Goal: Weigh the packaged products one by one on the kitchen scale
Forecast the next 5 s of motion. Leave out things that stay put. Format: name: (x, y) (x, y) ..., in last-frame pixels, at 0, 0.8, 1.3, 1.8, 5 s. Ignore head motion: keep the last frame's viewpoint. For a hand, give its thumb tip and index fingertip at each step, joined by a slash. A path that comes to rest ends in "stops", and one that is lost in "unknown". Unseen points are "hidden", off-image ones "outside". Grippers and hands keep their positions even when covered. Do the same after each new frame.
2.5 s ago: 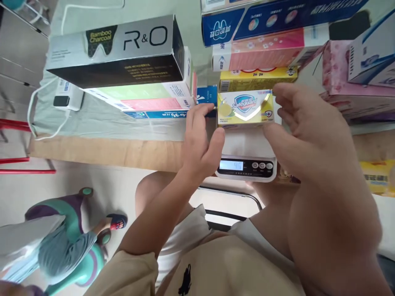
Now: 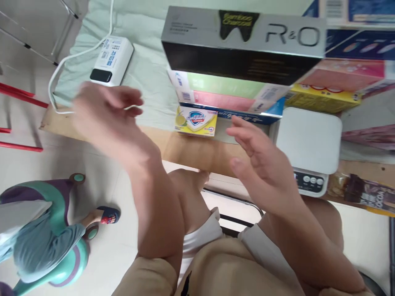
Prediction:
white and blue Safeguard soap box: hidden hidden outside (346, 120) (190, 113)
left hand: (98, 89)/(127, 116) outside outside outside/(338, 131) unknown

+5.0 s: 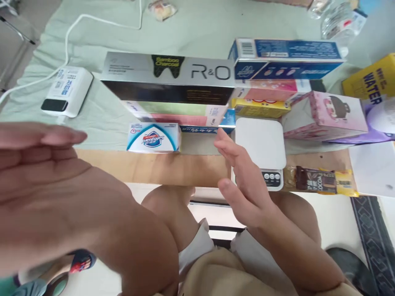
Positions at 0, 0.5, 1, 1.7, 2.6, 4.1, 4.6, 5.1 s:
light green toothpaste box: hidden hidden hidden hidden hidden outside (284, 148) (278, 146)
large dark blue toothpaste box: (286, 60) (286, 60) (286, 60) (293, 57) (272, 63) (290, 65) stops
right hand: (213, 183)/(211, 144) (393, 159)/(377, 127) outside outside outside unknown

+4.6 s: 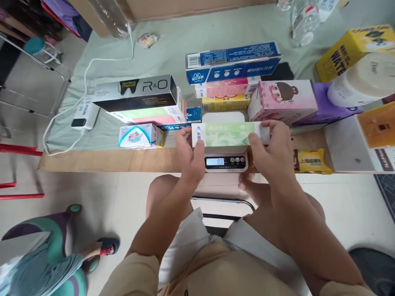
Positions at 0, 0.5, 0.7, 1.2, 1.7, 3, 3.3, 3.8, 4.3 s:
light green toothpaste box: (230, 134) (228, 132) (228, 132) (227, 132) (191, 135) (190, 135) (179, 137) (170, 140) (172, 138)
left hand: (199, 134)/(192, 129) (175, 152)/(175, 134) (172, 149)/(177, 135) (187, 152)/(194, 133) (155, 161)/(153, 137) (174, 157)/(165, 138) (156, 153)/(158, 139) (135, 156)/(151, 146) (79, 150)/(107, 142)
right hand: (250, 133)/(260, 125) (264, 145)/(277, 121) (260, 144)/(270, 124) (248, 144)/(253, 128) (206, 156)/(209, 130) (200, 151)/(201, 129) (193, 148)/(194, 132) (182, 155)/(181, 144) (170, 171)/(168, 155)

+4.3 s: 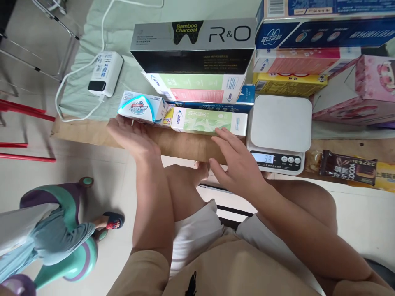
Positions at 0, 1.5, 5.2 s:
left hand: (104, 117)/(131, 113) (191, 126)/(194, 146) unknown
right hand: (211, 158)/(208, 139) (267, 140)/(260, 111) unknown

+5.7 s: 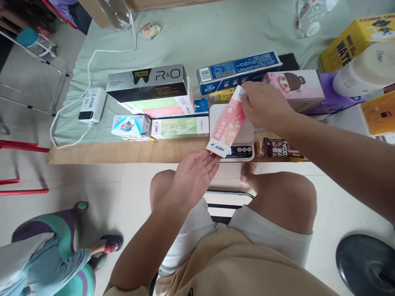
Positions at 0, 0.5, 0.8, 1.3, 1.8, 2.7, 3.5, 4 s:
pink toothpaste box: (228, 122) (227, 113) (227, 113) (226, 115) (189, 119) (172, 123) stops
large dark blue toothpaste box: (239, 72) (239, 72) (239, 72) (239, 72) (239, 72) (239, 72) (239, 72) (259, 63)
left hand: (204, 152)/(213, 152) (198, 112)/(203, 120) (194, 122)/(199, 125) (219, 142)/(214, 118) (175, 141)/(161, 118) (165, 148)/(166, 149) (177, 142)/(181, 144) (249, 83)/(255, 69)
right hand: (242, 98)/(240, 94) (269, 90)/(268, 84) (250, 92)/(247, 95) (243, 101)/(241, 100) (209, 126)/(213, 96) (204, 133)/(201, 115) (210, 130)/(202, 110) (269, 99)/(269, 77)

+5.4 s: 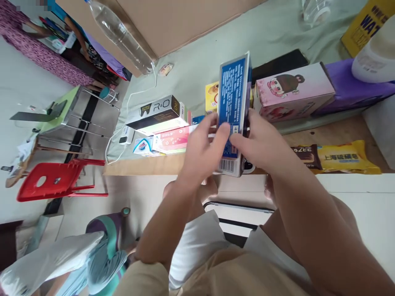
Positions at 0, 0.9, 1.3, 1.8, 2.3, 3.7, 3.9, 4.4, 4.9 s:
large dark blue toothpaste box: (233, 113) (220, 131) (213, 140) (218, 134) hidden (170, 134) (161, 140) (161, 134) (161, 134)
left hand: (228, 120)/(232, 120) (210, 173)/(206, 150) (198, 174)/(203, 160) (205, 170)/(212, 161) (149, 167)/(158, 162) (130, 157)/(137, 161) (131, 158)/(137, 165) (200, 184)/(201, 192) (297, 181)/(271, 185)

